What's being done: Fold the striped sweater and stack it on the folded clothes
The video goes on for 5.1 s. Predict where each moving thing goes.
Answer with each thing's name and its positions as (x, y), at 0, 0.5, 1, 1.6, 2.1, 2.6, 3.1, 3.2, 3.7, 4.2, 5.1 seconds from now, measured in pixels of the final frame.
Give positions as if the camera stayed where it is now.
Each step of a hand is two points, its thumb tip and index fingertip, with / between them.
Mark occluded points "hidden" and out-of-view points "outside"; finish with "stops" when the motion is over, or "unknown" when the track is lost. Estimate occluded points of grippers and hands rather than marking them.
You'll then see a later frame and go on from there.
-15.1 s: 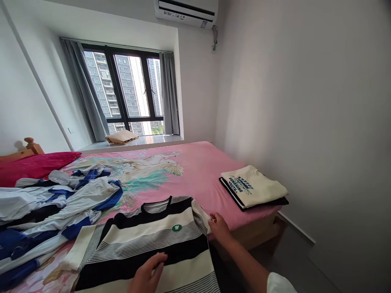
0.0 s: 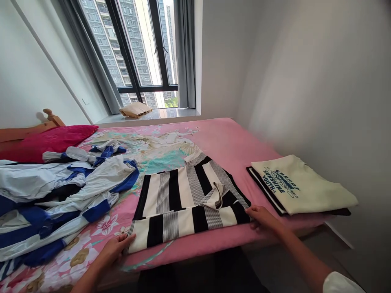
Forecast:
black and white striped sweater: (186, 201) (185, 201) (184, 198) (188, 194) (187, 193) (189, 193) (193, 186) (193, 186) (191, 191) (194, 202) (189, 203)
right hand: (245, 209)/(250, 213) (244, 209)/(250, 213) (251, 216)/(248, 209) (247, 210)/(247, 210) (247, 209)/(248, 211) (248, 209)/(247, 211) (249, 209)/(247, 210) (250, 208)/(248, 209) (242, 209)/(236, 203) (209, 211)/(205, 203) (208, 217)/(205, 205)

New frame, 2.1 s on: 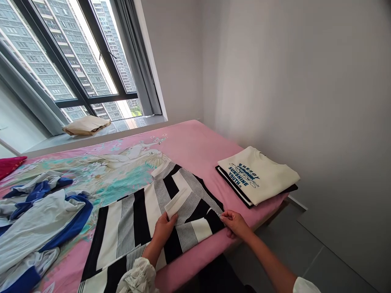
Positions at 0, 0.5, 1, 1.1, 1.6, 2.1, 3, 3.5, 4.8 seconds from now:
black and white striped sweater: (153, 221) (155, 220) (159, 211) (158, 210) (155, 218) (162, 230) (157, 233) (153, 237) (157, 236)
left hand: (178, 213)/(176, 212) (179, 201)/(174, 205) (181, 188)/(180, 192) (180, 190)/(178, 195) (181, 193)/(181, 194) (145, 268)/(150, 250) outside outside outside/(84, 289)
right hand: (219, 216)/(221, 218) (220, 217)/(221, 218) (221, 217)/(221, 216) (221, 216)/(221, 215) (211, 222)/(205, 217) (180, 235)/(175, 226) (181, 241)/(178, 226) (177, 235)/(175, 226) (217, 223)/(223, 225)

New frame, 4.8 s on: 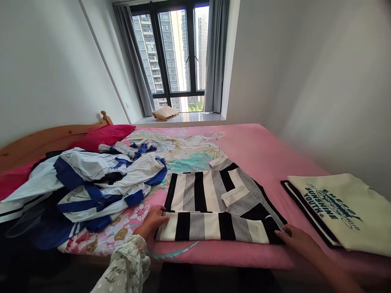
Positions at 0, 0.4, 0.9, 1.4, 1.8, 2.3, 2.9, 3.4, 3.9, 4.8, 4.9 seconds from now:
black and white striped sweater: (214, 208) (216, 206) (215, 206) (214, 206) (214, 206) (215, 203) (209, 195) (208, 193) (211, 197) (214, 212) (212, 211)
left hand: (167, 218)/(166, 213) (169, 228)/(162, 230) (167, 226)/(162, 232) (165, 228)/(161, 226) (198, 231)/(200, 214) (189, 201)/(193, 194) (177, 175)/(178, 171) (177, 175)/(179, 173) (173, 175)/(173, 175) (162, 204)/(163, 209) (164, 203)/(165, 207)
right hand: (276, 229)/(282, 235) (279, 231)/(287, 238) (278, 228)/(289, 235) (282, 228)/(287, 234) (238, 225)/(235, 209) (225, 199)/(222, 195) (224, 168)/(222, 168) (224, 157)/(224, 157) (246, 158)/(245, 160) (248, 216)/(243, 216) (233, 212)/(226, 213)

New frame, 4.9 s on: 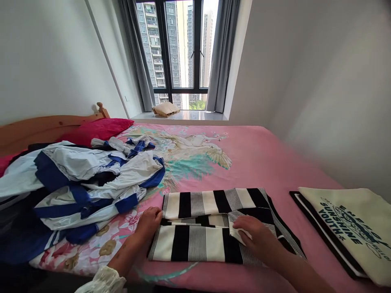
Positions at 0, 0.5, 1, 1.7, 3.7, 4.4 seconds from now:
left hand: (160, 211)/(161, 215) (216, 235)/(219, 221) (180, 211)/(184, 210) (171, 216)/(172, 210) (168, 220)/(171, 216) (179, 219)/(181, 210)
right hand: (242, 230)/(234, 230) (215, 208)/(210, 207) (227, 208)/(223, 204) (274, 221)/(273, 217) (282, 217)/(279, 216) (266, 210)/(265, 210)

